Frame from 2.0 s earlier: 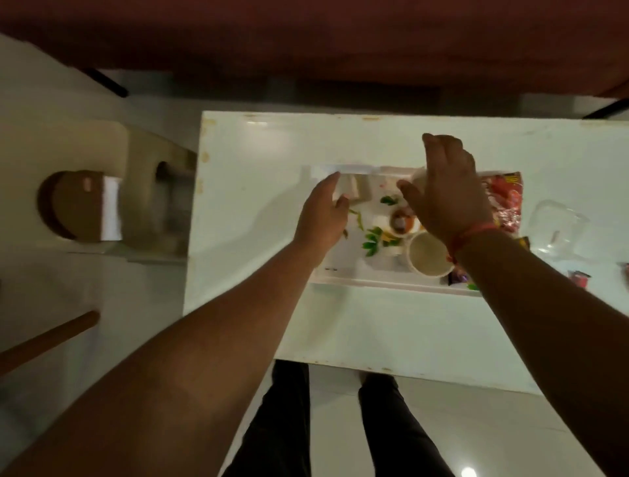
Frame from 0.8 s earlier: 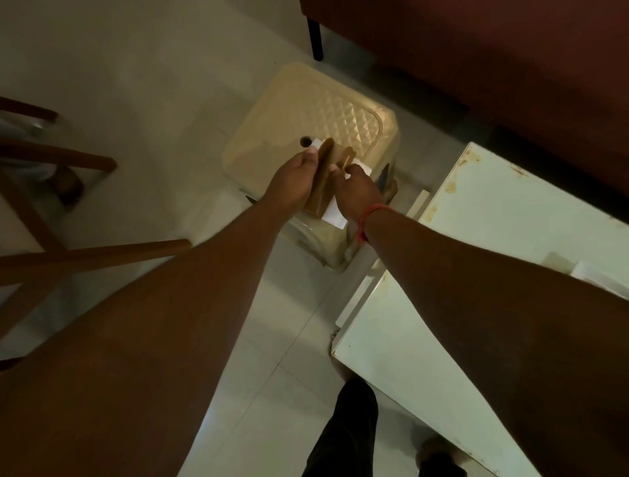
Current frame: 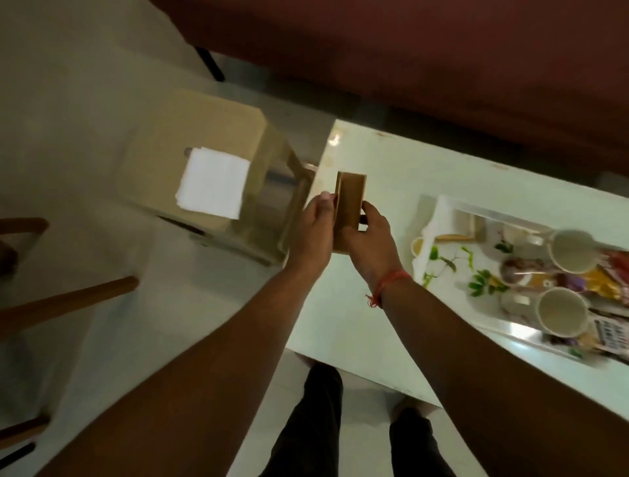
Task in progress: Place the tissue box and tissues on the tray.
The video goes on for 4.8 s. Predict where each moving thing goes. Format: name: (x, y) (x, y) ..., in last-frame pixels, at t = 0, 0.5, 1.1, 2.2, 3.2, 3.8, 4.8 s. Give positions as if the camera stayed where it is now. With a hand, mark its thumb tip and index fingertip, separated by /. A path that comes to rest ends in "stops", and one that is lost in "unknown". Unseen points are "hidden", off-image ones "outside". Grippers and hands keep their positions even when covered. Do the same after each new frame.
wooden tissue holder: (349, 208) (490, 266) (481, 258) (463, 260) stops
stack of white tissues: (212, 183) (212, 183) (212, 183) (215, 179) (302, 223) (447, 238) (510, 254)
left hand: (328, 191)/(345, 196) (485, 246)/(495, 251) (480, 244)/(478, 243) (196, 188)/(180, 175) (285, 229)/(284, 226) (443, 259)/(455, 251) (518, 259)/(509, 263)
right hand: (344, 225)/(347, 211) (480, 283)/(472, 263) (476, 280)/(476, 262) (227, 184)/(246, 179) (320, 234)/(319, 234) (453, 266)/(443, 252) (495, 273)/(495, 261)

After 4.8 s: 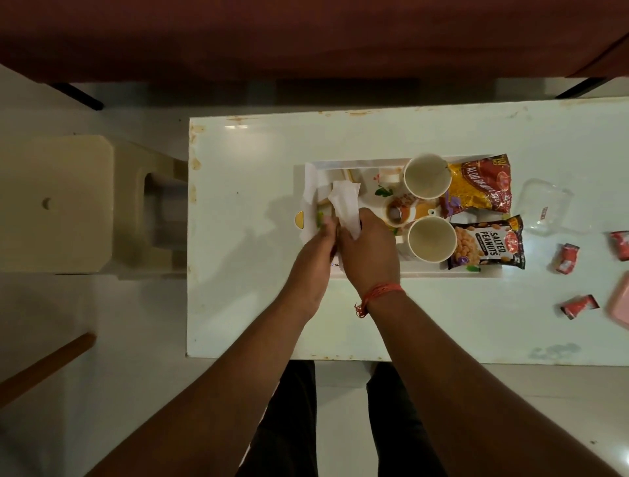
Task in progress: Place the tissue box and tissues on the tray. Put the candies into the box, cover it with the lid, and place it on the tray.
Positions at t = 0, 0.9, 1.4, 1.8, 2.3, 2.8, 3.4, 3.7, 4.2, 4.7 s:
stack of white tissues: (345, 205) (343, 214) (346, 225) (347, 224) (346, 213) stops
red wrapped candy: (568, 259) (568, 259) (568, 259) (568, 259) (568, 259) (568, 259) (568, 259) (568, 259) (587, 251) (620, 205)
red wrapped candy: (621, 245) (621, 245) (621, 245) (621, 245) (621, 245) (621, 245) (621, 245) (621, 245) (621, 245) (623, 227)
red wrapped candy: (579, 306) (579, 306) (579, 306) (579, 306) (579, 306) (579, 306) (579, 306) (579, 306) (579, 306) (602, 304)
left hand: (335, 211)/(349, 213) (338, 178)/(345, 171) (347, 180)/(354, 173) (347, 177)/(352, 175) (335, 178)/(316, 163) (326, 231)/(303, 194) (491, 203)/(480, 150) (560, 226)/(596, 183) (578, 229)/(584, 208) (604, 305)/(599, 282)
right hand: (343, 227)/(347, 214) (346, 244)/(351, 242) (349, 249)/(350, 253) (343, 249)/(349, 258) (342, 257)/(366, 250) (338, 269)/(364, 247) (521, 240)/(533, 223) (591, 258)/(602, 234) (591, 254)/(585, 249) outside

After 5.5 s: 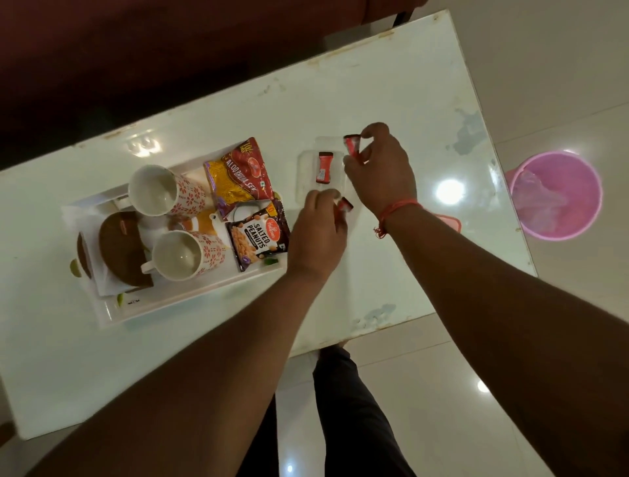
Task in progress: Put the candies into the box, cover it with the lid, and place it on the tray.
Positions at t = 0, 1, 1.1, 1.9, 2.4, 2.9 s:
red wrapped candy: (352, 146) (338, 162) (338, 162) hidden hidden hidden
red wrapped candy: (344, 206) (333, 184) (333, 184) hidden hidden hidden
pink plastic lid: (448, 224) (413, 223) (401, 211) (333, 161) (332, 163) (331, 166)
left hand: (344, 207)/(339, 196) (299, 170)/(303, 160) (303, 169)/(308, 157) (311, 160)/(306, 132) (309, 156)/(307, 142) (309, 157)/(306, 143)
right hand: (351, 156)/(363, 135) (400, 231)/(432, 215) (383, 216)/(413, 199) (353, 162)/(353, 151) (355, 161)/(352, 146) (354, 165)/(355, 146)

